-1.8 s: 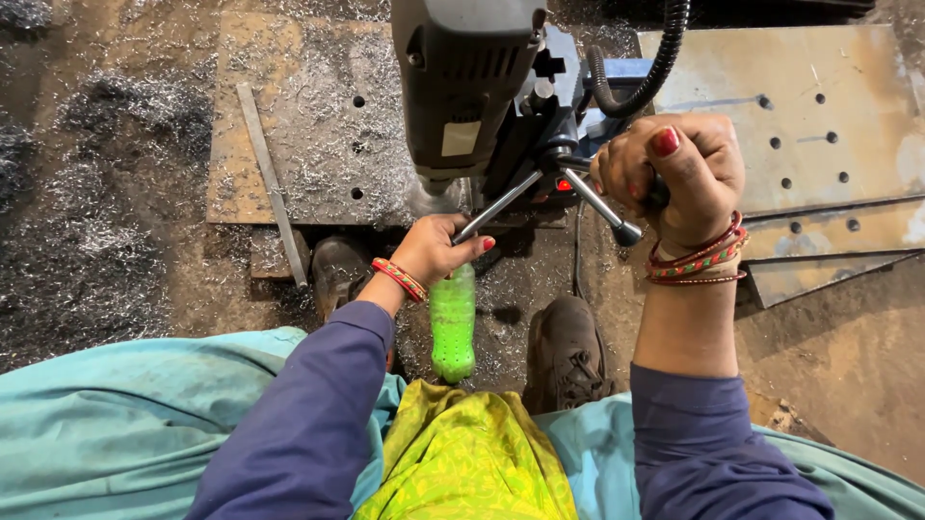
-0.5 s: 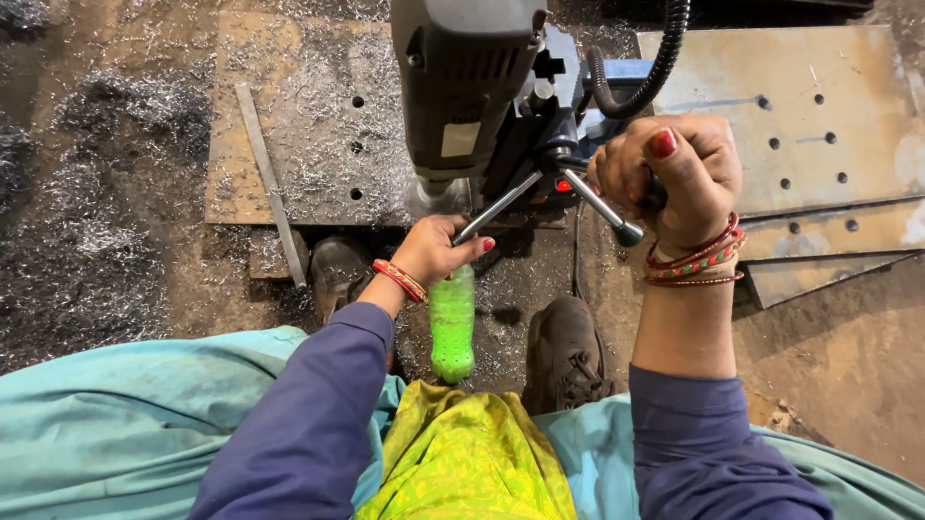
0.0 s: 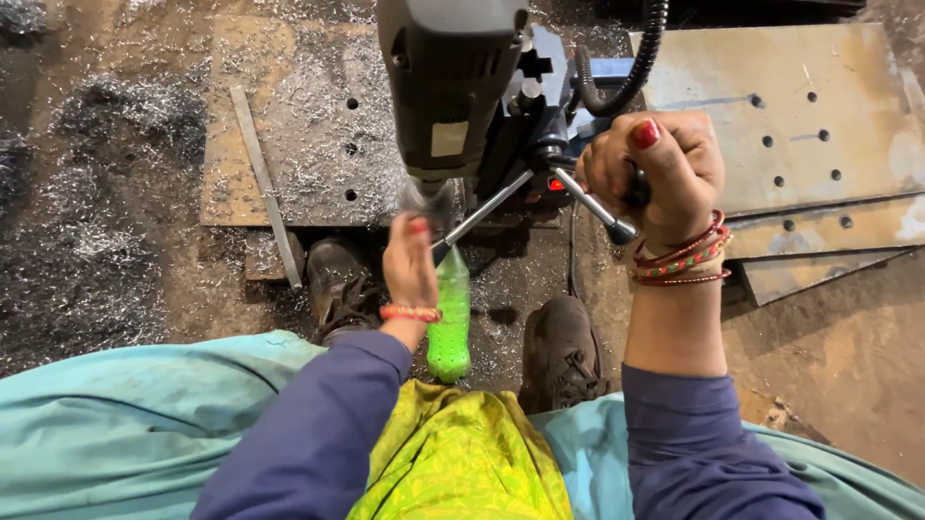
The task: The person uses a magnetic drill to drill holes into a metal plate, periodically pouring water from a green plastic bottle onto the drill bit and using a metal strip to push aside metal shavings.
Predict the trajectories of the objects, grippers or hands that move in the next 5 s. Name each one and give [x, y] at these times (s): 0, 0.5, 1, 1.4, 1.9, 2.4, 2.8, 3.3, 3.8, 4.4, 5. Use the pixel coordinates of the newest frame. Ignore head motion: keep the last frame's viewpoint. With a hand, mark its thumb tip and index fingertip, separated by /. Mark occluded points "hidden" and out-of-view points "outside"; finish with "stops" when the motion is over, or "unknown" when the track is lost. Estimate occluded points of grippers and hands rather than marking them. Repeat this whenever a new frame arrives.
green plastic bottle: [449, 315] [445, 300] [468, 302] [482, 299] [480, 299] [463, 299] [463, 310] stops
magnetic drill's three-spoke feed handle: [546, 156] [561, 156] [570, 157] [574, 155] [575, 157] [568, 155] [569, 156] [551, 154] stops
left hand: [422, 226]/[430, 225] [469, 321]/[427, 312] [486, 311]/[458, 315] [487, 292]/[469, 303] [484, 299]/[467, 304] [473, 312]/[444, 305] [369, 244]/[377, 255] [469, 232]/[445, 245] [483, 232]/[458, 245] stops

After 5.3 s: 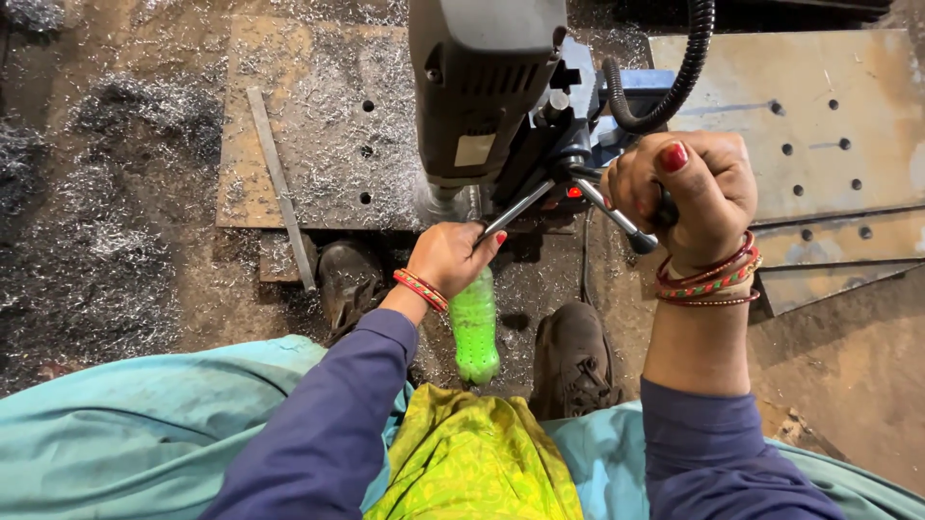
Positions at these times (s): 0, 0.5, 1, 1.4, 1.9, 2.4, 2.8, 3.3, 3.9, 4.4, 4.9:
magnetic drill's three-spoke feed handle: [569, 166] [567, 167] [565, 164] [562, 181] [591, 206] [594, 189] [555, 192] [575, 172] stops
left hand: [503, 237]/[473, 253] [504, 238]/[475, 253] [512, 239]/[494, 250] [508, 240]/[489, 249] [500, 223]/[471, 220] [808, 190]/[830, 181] [707, 241]/[694, 239] [535, 271]/[529, 272] [548, 319]/[544, 310] [550, 361]/[540, 351] [548, 364]/[539, 354]
right hand: [684, 150]/[650, 215] [679, 152]/[646, 213] [595, 171]/[597, 219] [579, 172]/[573, 194] [785, 185]/[724, 183] [679, 230]/[642, 233] [755, 231]/[720, 233] [651, 192]/[681, 188] [595, 227]/[591, 215] [579, 227]/[586, 189] [569, 227]/[584, 190]

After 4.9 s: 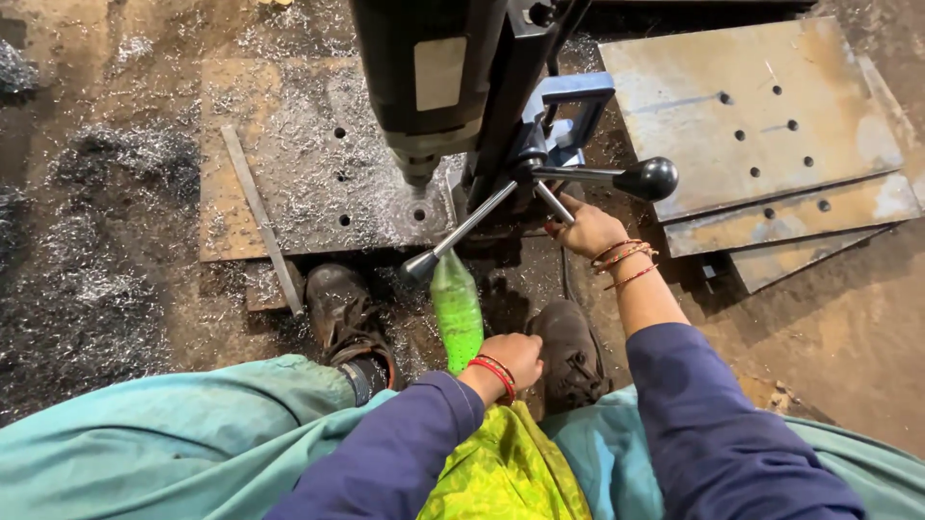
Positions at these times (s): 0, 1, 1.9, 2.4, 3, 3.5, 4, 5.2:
flat metal strip: [262, 220] [258, 203] [253, 201] [410, 232] [320, 190] [240, 231] [314, 203] [290, 186]
left hand: [541, 363]/[532, 355] [316, 267]/[302, 272] [306, 262]/[306, 268] [393, 285]/[389, 298] [324, 278]/[324, 294] [267, 301]/[279, 314] [324, 273]/[328, 284] [314, 245]/[336, 252]
right hand: [548, 229]/[560, 193] [564, 216]/[576, 199] [570, 216]/[580, 207] [573, 216]/[581, 209] [573, 214]/[581, 206] [577, 215]/[585, 207] [577, 215]/[586, 203] [575, 221]/[581, 212]

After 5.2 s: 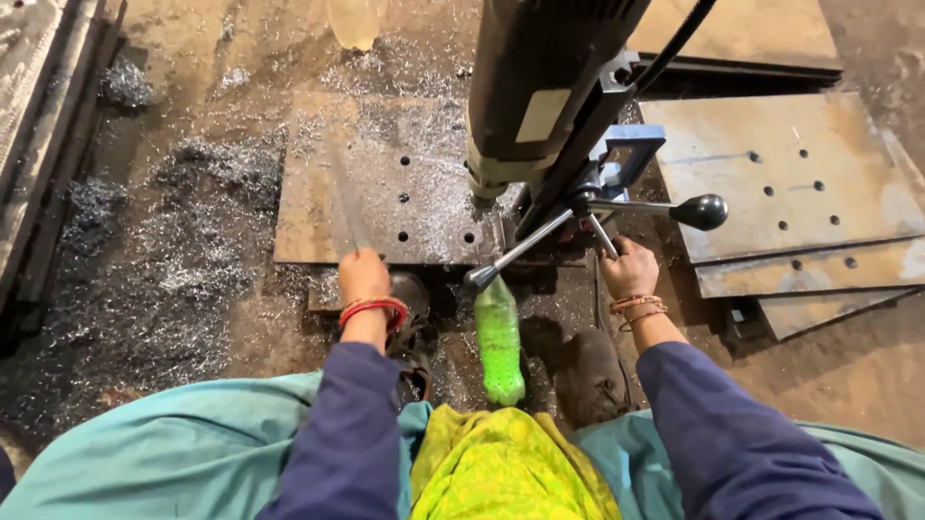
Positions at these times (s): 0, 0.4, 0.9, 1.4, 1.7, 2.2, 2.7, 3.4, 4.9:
flat metal strip: [347, 195] [411, 243] [442, 299] [387, 274] [438, 267] [399, 246] [408, 264] [413, 257] [247, 218]
left hand: [364, 248]/[381, 257] [359, 294]/[370, 283] [408, 324]/[408, 319] [328, 325]/[331, 303] [388, 305]/[394, 286] [332, 307]/[346, 284] [374, 297]/[377, 294] [361, 308]/[381, 285] [259, 274]/[254, 280]

